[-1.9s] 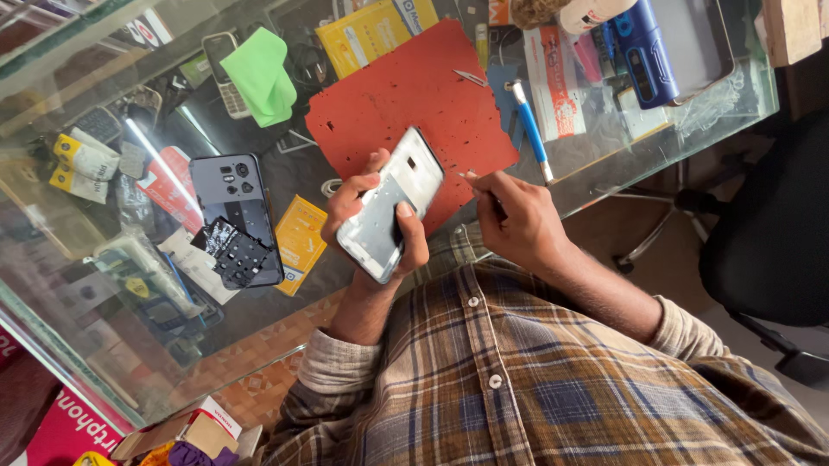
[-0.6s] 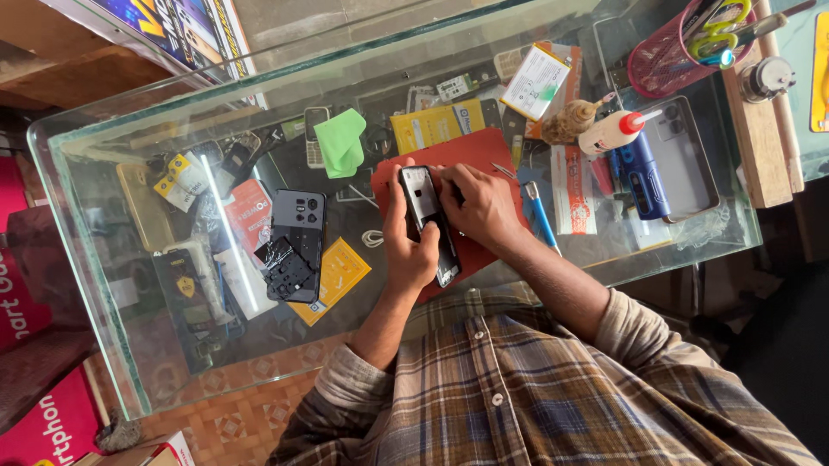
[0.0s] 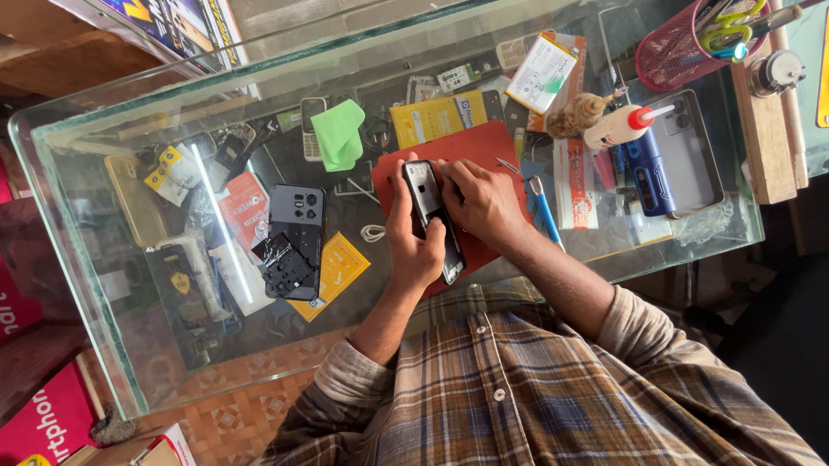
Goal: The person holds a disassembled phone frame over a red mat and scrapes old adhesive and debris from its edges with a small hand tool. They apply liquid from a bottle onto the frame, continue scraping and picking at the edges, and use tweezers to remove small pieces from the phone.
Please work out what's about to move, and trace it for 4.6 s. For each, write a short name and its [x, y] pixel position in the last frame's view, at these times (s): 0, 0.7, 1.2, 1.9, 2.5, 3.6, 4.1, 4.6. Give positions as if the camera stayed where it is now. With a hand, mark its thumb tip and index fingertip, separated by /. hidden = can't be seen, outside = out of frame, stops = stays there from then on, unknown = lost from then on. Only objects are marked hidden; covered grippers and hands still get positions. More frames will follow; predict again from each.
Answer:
metal tweezers: hidden hidden [471, 226] [495, 277] [493, 283] [497, 283] [479, 269] [495, 280]
right hand: [447, 181]/[442, 170] [448, 184]/[448, 176] [470, 228]/[469, 220] [493, 276]/[483, 260] [488, 278]/[477, 256] stops

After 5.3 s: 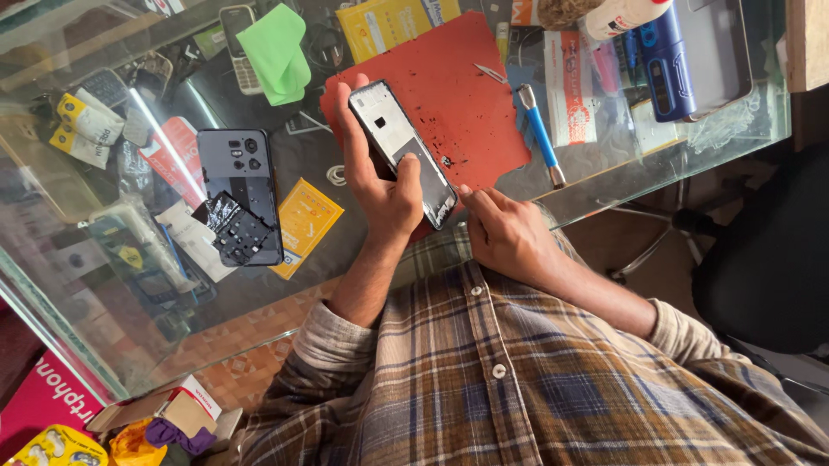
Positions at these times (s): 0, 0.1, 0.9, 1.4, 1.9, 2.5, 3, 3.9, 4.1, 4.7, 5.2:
metal tweezers: [468, 210] [465, 203] [463, 197] [460, 190] [457, 173] [452, 176] [442, 162] hidden hidden hidden hidden
right hand: [474, 209]/[459, 188] [471, 207]/[459, 186] [463, 195]/[450, 174] [454, 177]/[448, 170] [450, 165]/[441, 155] [445, 161]/[434, 147] [439, 157]/[427, 137] [423, 140]/[420, 124] [420, 128]/[422, 120] [414, 110]/[417, 104] [409, 103]/[416, 107]

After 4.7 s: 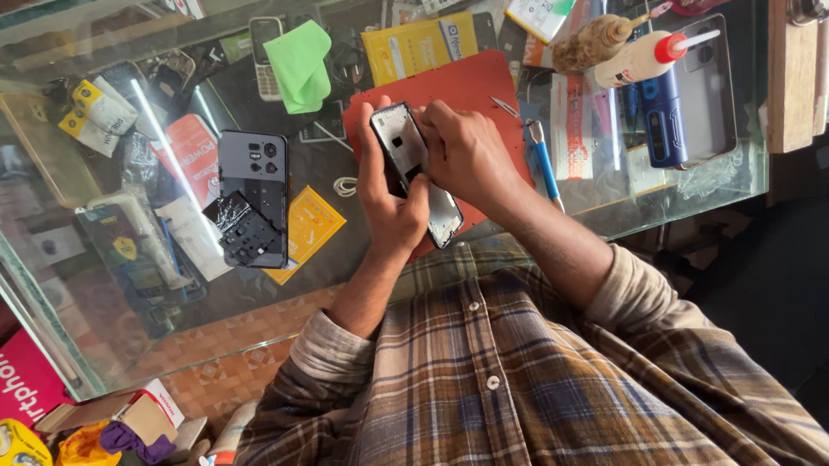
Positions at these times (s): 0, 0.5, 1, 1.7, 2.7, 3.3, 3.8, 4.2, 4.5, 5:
right hand: [433, 133]/[437, 128] [427, 126]/[434, 130] [435, 131]/[437, 128] [431, 131]/[429, 126] [433, 135]/[426, 127] [438, 131]/[433, 123] [437, 136]/[429, 126] [444, 149]/[437, 139] [471, 204]/[463, 198] [465, 206]/[471, 206]

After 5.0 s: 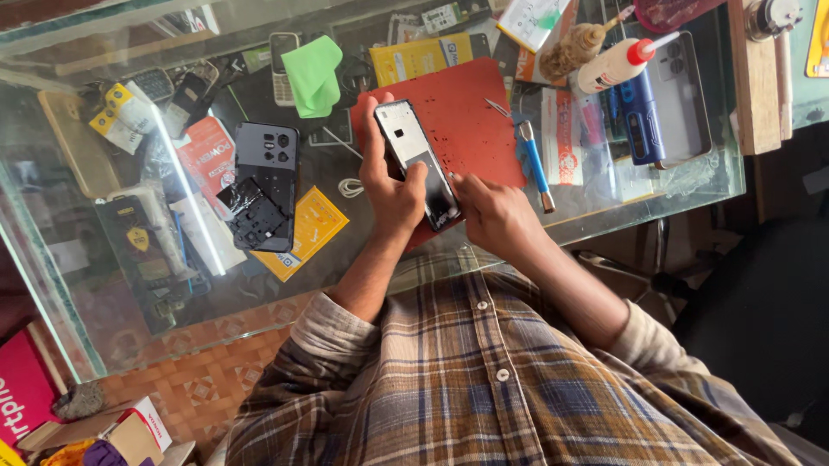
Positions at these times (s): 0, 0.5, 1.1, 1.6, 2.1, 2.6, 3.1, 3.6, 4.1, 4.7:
metal tweezers: [466, 198] [505, 163] [560, 115] [541, 93] stops
grimy brown squeeze bottle: [571, 52] [571, 52] [571, 52] [565, 50] [498, 142] [491, 149] [490, 149] [490, 148] [490, 146] [501, 132]
right hand: [461, 195]/[466, 194] [460, 190]/[458, 182] [564, 137]/[571, 114] [554, 72]/[594, 27] [488, 154]/[504, 112] [477, 160]/[493, 124] [477, 159]/[492, 124] [477, 158]/[491, 123] [476, 157]/[490, 120] [486, 140]/[503, 106]

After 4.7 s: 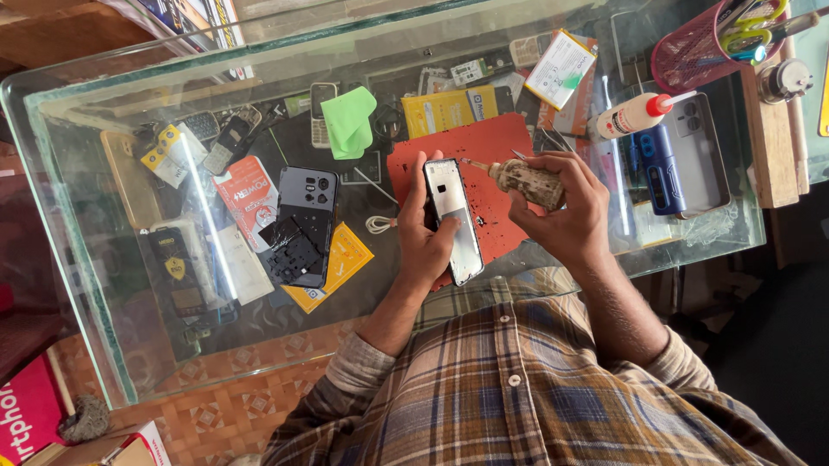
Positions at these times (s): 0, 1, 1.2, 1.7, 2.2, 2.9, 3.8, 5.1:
grimy brown squeeze bottle: [530, 184] [530, 197] [528, 197] [532, 204] [543, 240] [557, 280] [558, 272] [589, 195]
right hand: [516, 192]/[534, 162] [517, 204]/[536, 176] [515, 205]/[534, 178] [518, 212]/[538, 185] [530, 250]/[548, 222] [545, 290]/[558, 260] [544, 277]/[559, 250] [583, 203]/[614, 186]

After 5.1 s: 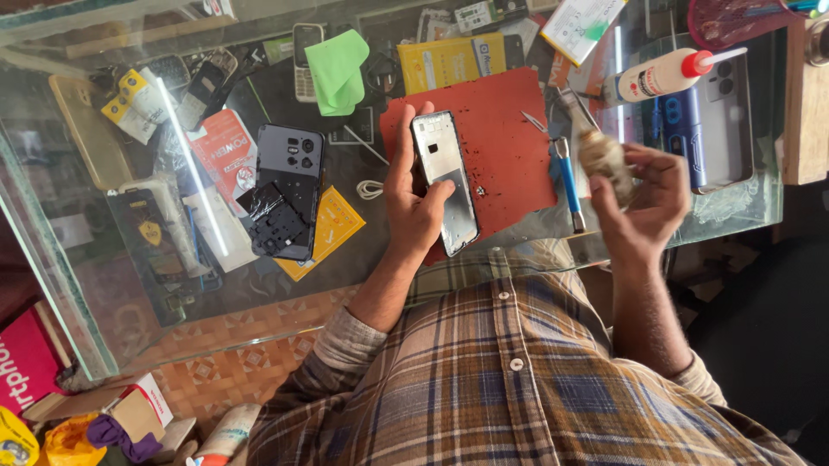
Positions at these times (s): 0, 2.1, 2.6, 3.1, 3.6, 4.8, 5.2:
grimy brown squeeze bottle: [604, 166] [652, 112] stops
replacement phone screen with yellow backing: hidden hidden outside [828, 192] outside outside outside
blue-handled craft knife: [570, 184] [570, 184] [570, 184] [570, 184] [570, 184] [570, 176] [511, 147]

